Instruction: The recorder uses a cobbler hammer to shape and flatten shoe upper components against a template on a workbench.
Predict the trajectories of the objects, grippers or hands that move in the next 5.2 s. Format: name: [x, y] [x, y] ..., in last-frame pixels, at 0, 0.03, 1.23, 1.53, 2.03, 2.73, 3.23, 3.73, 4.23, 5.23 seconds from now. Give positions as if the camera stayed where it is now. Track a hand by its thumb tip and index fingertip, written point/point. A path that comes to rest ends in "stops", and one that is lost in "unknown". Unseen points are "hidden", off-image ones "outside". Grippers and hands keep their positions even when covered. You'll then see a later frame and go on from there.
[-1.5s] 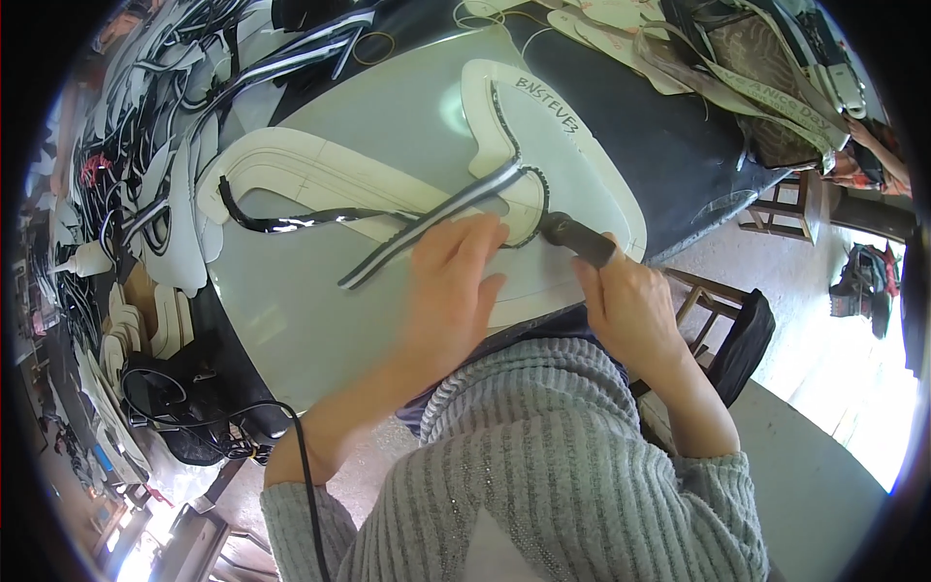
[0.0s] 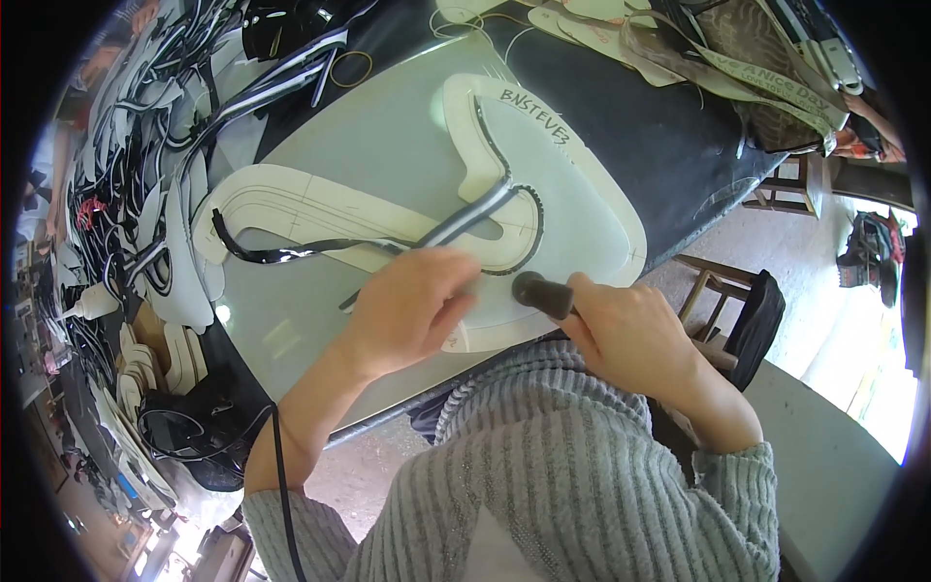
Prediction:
cobbler hammer with wooden handle: [547, 297] [553, 291] [597, 240] [557, 263] [558, 261] [530, 271] [590, 234] [571, 238] [563, 252] [527, 280]
cream template marked BNSTEVE3: [390, 226] [390, 226] [390, 226] [390, 226] [390, 226] [390, 226] [479, 259] [420, 283] stops
grey shoe upper with striped trim: [575, 233] [575, 230] [579, 196] [577, 196] [576, 197] [578, 206] [579, 175] [566, 171] [568, 170] [567, 178]
left hand: [465, 298]/[478, 270] [465, 295]/[479, 262] [475, 278]/[499, 263] [476, 273]/[488, 257] [449, 286]/[472, 267] [442, 273]/[441, 211] [433, 272]/[424, 207] [479, 308]/[493, 278] [487, 316]/[492, 293] [452, 303]/[454, 281]
right hand: [556, 318]/[591, 306] [559, 313]/[592, 303] [585, 264]/[610, 256] [547, 290]/[585, 280] [541, 288]/[576, 276] [549, 291]/[564, 279] [584, 262]/[601, 259] [569, 262]/[595, 256] [556, 288]/[591, 272] [539, 298]/[570, 281]

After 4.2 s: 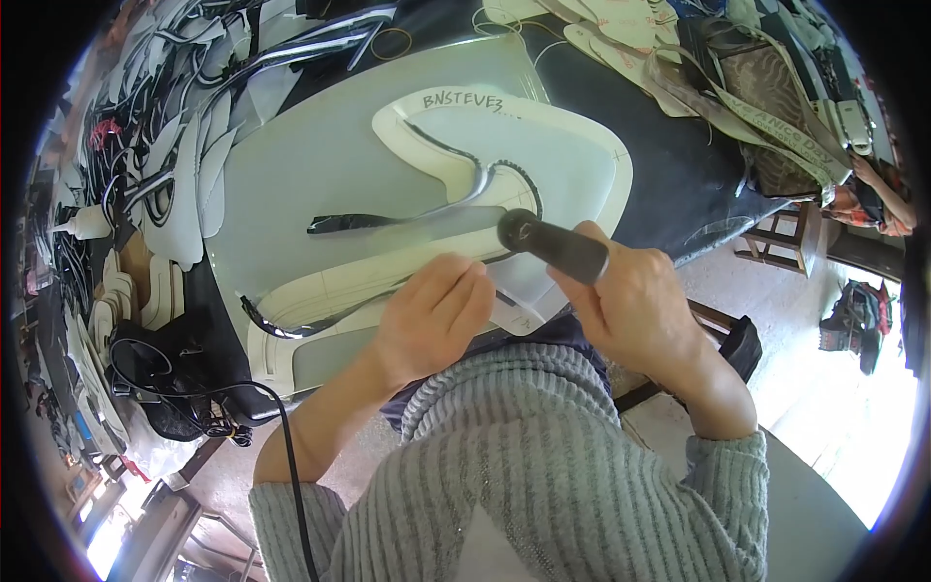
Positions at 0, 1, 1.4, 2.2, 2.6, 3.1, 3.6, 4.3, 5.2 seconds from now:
cobbler hammer with wooden handle: [557, 249] [517, 272] [500, 274] [540, 265] [507, 270] [524, 275] [524, 269] [496, 274] [468, 267]
left hand: [473, 301]/[482, 277] [441, 281]/[449, 258] [442, 305]/[450, 279] [443, 307]/[460, 284] [431, 300]/[444, 272] [458, 258]/[468, 233] [433, 296]/[451, 268] [426, 287]/[429, 263] [423, 282]/[418, 272]
right hand: [545, 281]/[580, 272] [526, 292]/[558, 281] [510, 293]/[545, 281] [544, 286]/[562, 275] [518, 290]/[545, 279] [530, 297]/[551, 286] [531, 289]/[539, 274] [504, 293]/[541, 284] [482, 284]/[518, 266]

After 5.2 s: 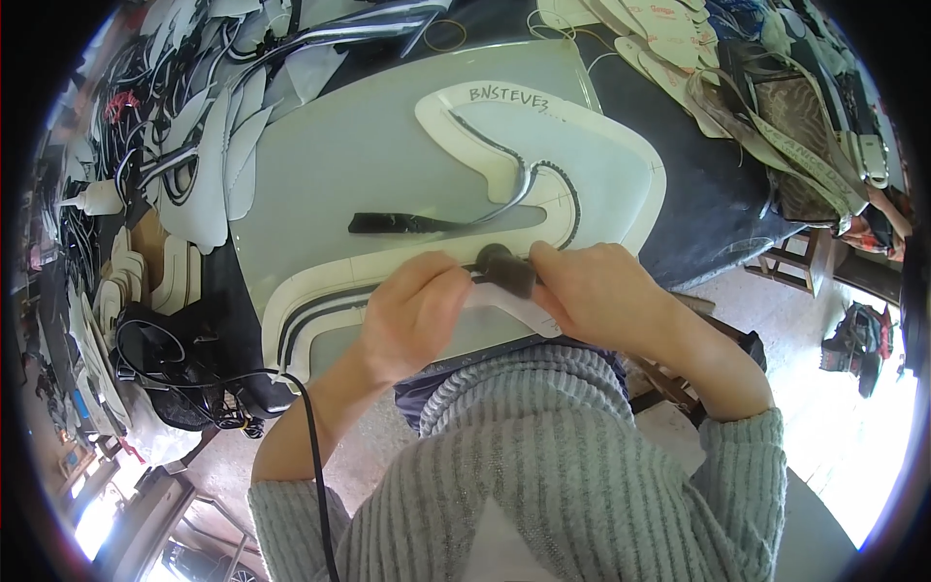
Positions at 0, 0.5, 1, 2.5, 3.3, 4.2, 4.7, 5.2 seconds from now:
cobbler hammer with wooden handle: [511, 272] [521, 263] [504, 269] [705, 308] [560, 173] [522, 180] [510, 219] [513, 223]
cream template marked BNSTEVE3: [451, 249] [451, 249] [451, 249] [445, 224] [481, 211] stops
grey shoe upper with striped trim: [608, 192] [605, 192] [607, 191] [405, 363] [439, 382] stops
left hand: [462, 284]/[463, 275] [465, 288]/[473, 277] [463, 292]/[464, 269] [393, 244]/[367, 177] [458, 260]/[461, 226] [469, 247]/[469, 226] [469, 249]/[478, 243] [476, 269]/[480, 256]
right hand: [525, 290]/[559, 274] [533, 279]/[567, 266] [527, 276]/[562, 263] [700, 264]/[706, 259] [538, 220]/[548, 194] [522, 213]/[556, 207] [522, 240]/[554, 229] [525, 241]/[555, 226]

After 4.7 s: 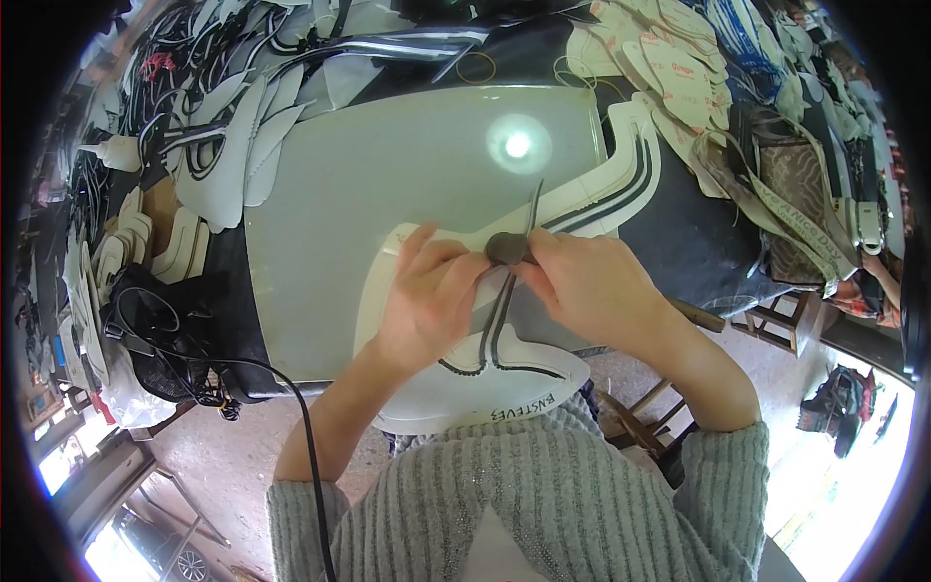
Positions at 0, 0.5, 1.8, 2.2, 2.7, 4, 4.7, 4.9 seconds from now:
cobbler hammer with wooden handle: [511, 249] [513, 253] [510, 269] [498, 270] [498, 267] [478, 267] [460, 269] [458, 265]
grey shoe upper with striped trim: [425, 386] [424, 384] [410, 381] [410, 383] [406, 379] stops
left hand: [468, 271]/[478, 267] [472, 291]/[477, 279] [447, 277]/[455, 260] [447, 298]/[457, 281] [443, 283]/[448, 273] [417, 274]/[423, 258] [414, 273]/[414, 260] [414, 272]/[411, 260]
right hand: [519, 270]/[550, 264] [521, 271]/[551, 261] [517, 286]/[546, 276] [506, 286]/[537, 277] [501, 286]/[536, 277] [483, 281]/[516, 273] [468, 286]/[504, 273] [463, 282]/[498, 267]

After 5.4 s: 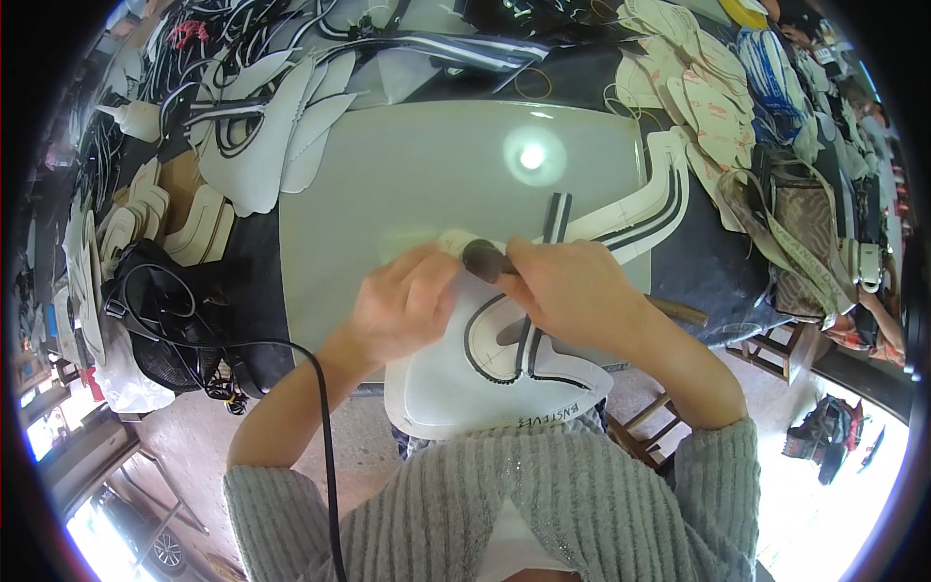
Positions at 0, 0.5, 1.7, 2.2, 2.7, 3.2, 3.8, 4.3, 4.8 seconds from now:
cobbler hammer with wooden handle: [489, 262] [483, 253] [574, 312] [569, 319] [567, 288] [550, 301] [563, 293] [723, 318] [725, 326]
grey shoe upper with striped trim: [442, 381] [451, 393] [469, 387] [181, 185] [214, 142] stops
grey shoe upper with striped trim and glossy black back: [509, 12] [509, 12] [509, 12] [509, 12] [509, 12] [536, 9] hidden [716, 195] [778, 204]
left hand: [442, 276]/[454, 261] [431, 265]/[447, 249] [532, 390]/[533, 385] [215, 95]/[182, 110] [428, 46]/[398, 8] [511, 5]/outside unknown
right hand: [495, 278]/[530, 270] [494, 263]/[520, 255] [549, 339]/[593, 311] [544, 338]/[590, 309] [556, 297]/[589, 286] [550, 307]/[573, 295] [563, 298]/[584, 283] [792, 186]/[725, 151] [825, 220]/[806, 187]

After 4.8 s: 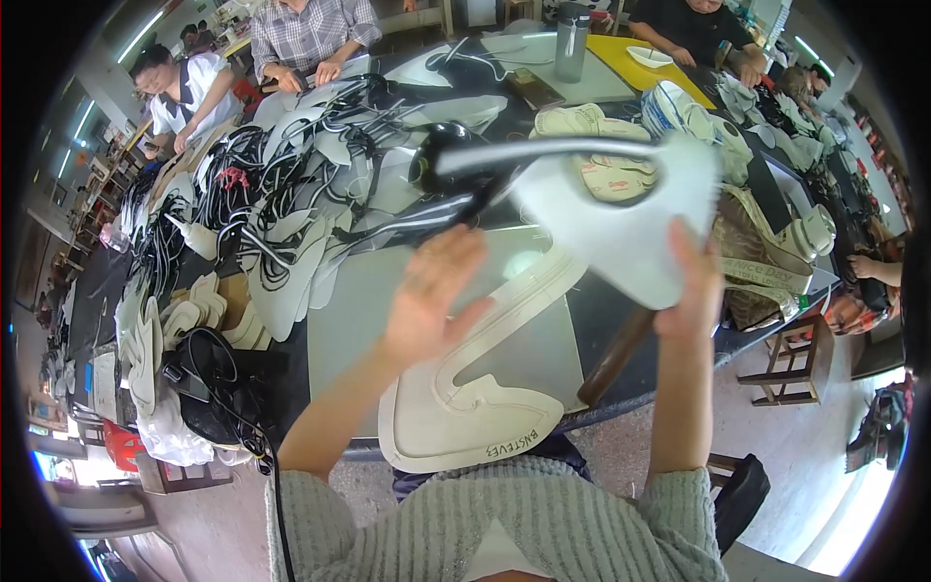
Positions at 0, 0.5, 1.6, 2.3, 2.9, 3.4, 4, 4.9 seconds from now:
cobbler hammer with wooden handle: [626, 346] [689, 384] [529, 329] [508, 285] [503, 295] [502, 293] [503, 293] [517, 283]
cream template marked BNSTEVE3: [451, 364] [466, 364] [406, 282] stops
grey shoe upper with striped trim and glossy black back: [640, 233] [746, 290] [436, 402] [433, 378] [431, 382] [430, 380] [435, 381] [443, 380]
left hand: [490, 312]/[480, 243] [525, 335]/[523, 266] [399, 370]/[400, 330] [390, 354]/[377, 303] [390, 359]/[372, 302] [379, 344]/[354, 293] [413, 385]/[403, 347] [427, 402]/[424, 362]
right hand: [675, 219]/[666, 205] [779, 296]/[768, 270] [497, 358]/[505, 334] [489, 322]/[507, 288] [489, 329]/[502, 294] [488, 328]/[503, 295] [489, 328]/[501, 293] [507, 311]/[516, 288]

